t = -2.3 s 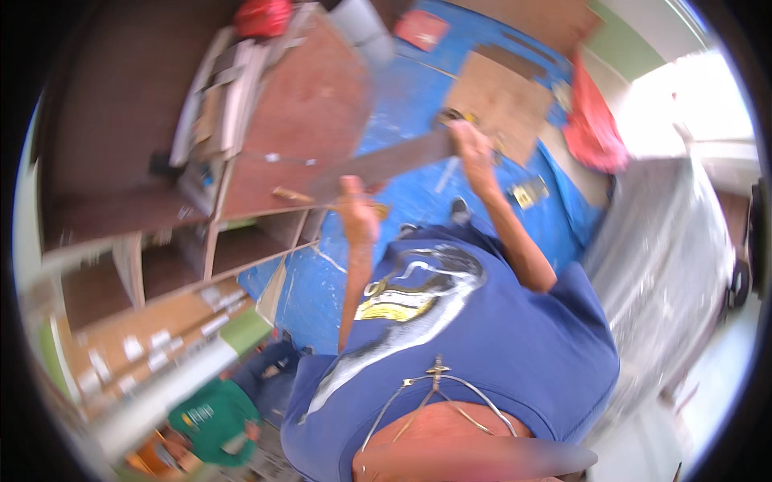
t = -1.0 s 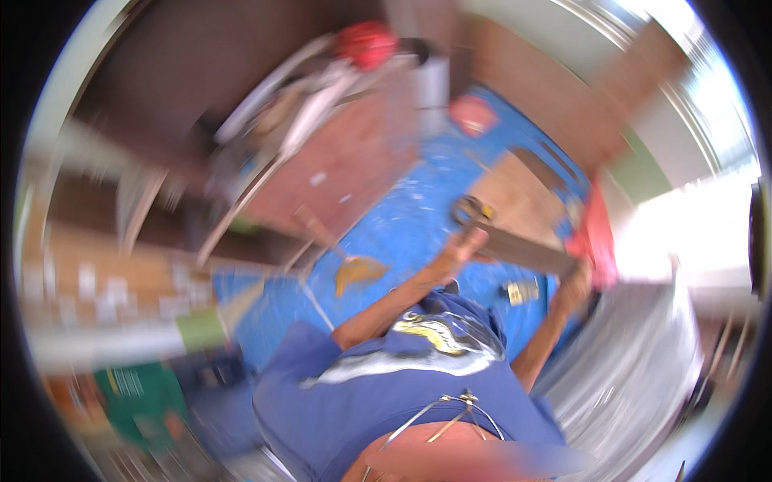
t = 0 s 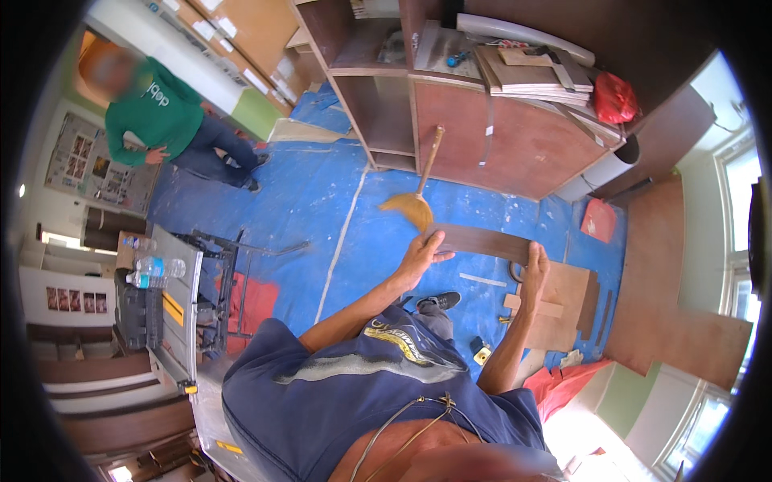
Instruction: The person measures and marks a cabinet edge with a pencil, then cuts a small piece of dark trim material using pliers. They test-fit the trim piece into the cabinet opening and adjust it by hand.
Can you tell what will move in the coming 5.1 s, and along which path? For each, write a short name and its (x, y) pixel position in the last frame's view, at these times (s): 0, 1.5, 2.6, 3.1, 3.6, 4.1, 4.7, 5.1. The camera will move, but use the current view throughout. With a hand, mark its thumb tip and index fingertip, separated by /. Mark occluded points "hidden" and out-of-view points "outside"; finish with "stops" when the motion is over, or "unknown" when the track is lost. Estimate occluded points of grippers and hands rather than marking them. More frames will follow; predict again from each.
dark brown laminate strip: (482, 242) (195, 256) (154, 211) (137, 210) (126, 192) (132, 166) (141, 124) (151, 95)
left hand: (441, 231)/(450, 230) (166, 251)/(176, 240) (144, 220)/(151, 215) (127, 217)/(132, 214) (122, 188)/(126, 185) (133, 153)/(136, 153) (143, 113)/(146, 113) (153, 84)/(156, 85)
right hand: (539, 244)/(527, 247) (225, 259)/(230, 260) (190, 219)/(195, 221) (144, 207)/(148, 209) (121, 185)/(123, 186) (133, 150)/(135, 152) (146, 105)/(148, 108) (194, 91)/(195, 94)

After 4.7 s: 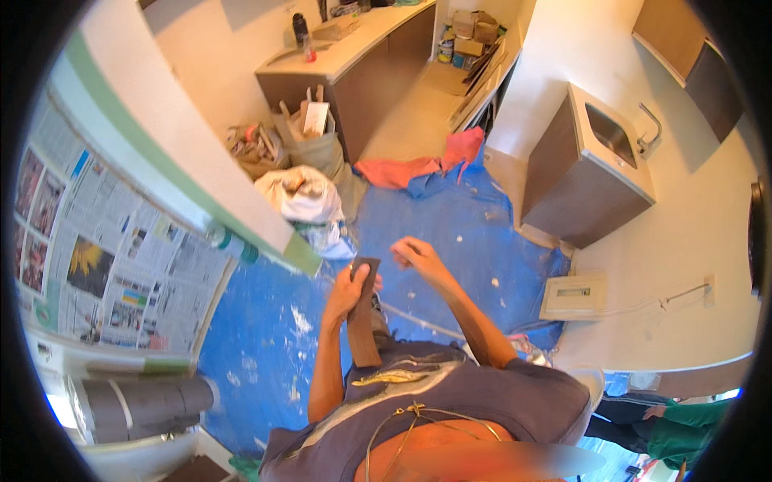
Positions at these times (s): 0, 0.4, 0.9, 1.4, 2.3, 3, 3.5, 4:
dark brown laminate strip: (359, 316) (348, 162) (370, 96) (391, 44) (421, 16) (444, 5) (459, 1) (455, 3)
left hand: (365, 265)/(372, 268) (360, 126)/(364, 133) (381, 75)/(386, 83) (397, 30)/(400, 37) (428, 9)/(430, 14) outside/(449, 3) outside outside/(462, 2)
right hand: (395, 244)/(389, 250) (460, 225)/(459, 230) (425, 204)/(425, 212) (427, 69)/(426, 72) outside outside outside outside

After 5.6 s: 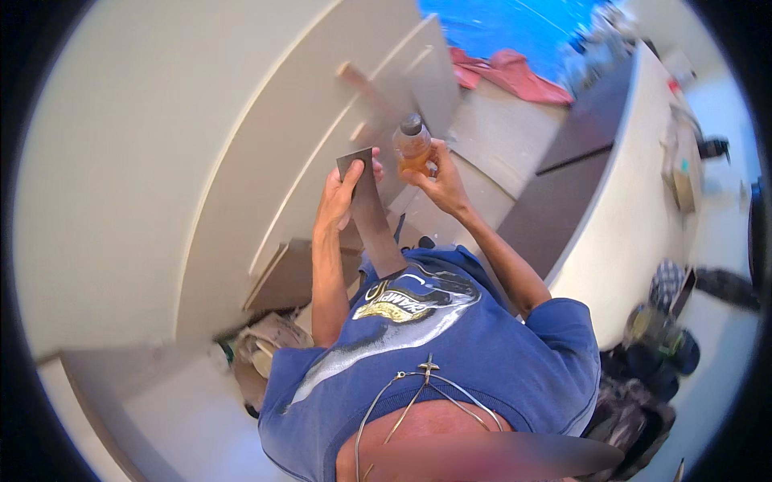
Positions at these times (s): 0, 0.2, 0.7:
dark brown laminate strip: (372, 218) (429, 182) (470, 79)
small bottle of orange liquid: (413, 147) (476, 140) (485, 48)
left hand: (357, 159)/(370, 153) (433, 123)/(445, 125) (462, 49)/(470, 47)
right hand: (404, 173)/(416, 143) (461, 151)/(480, 131) (477, 47)/(494, 28)

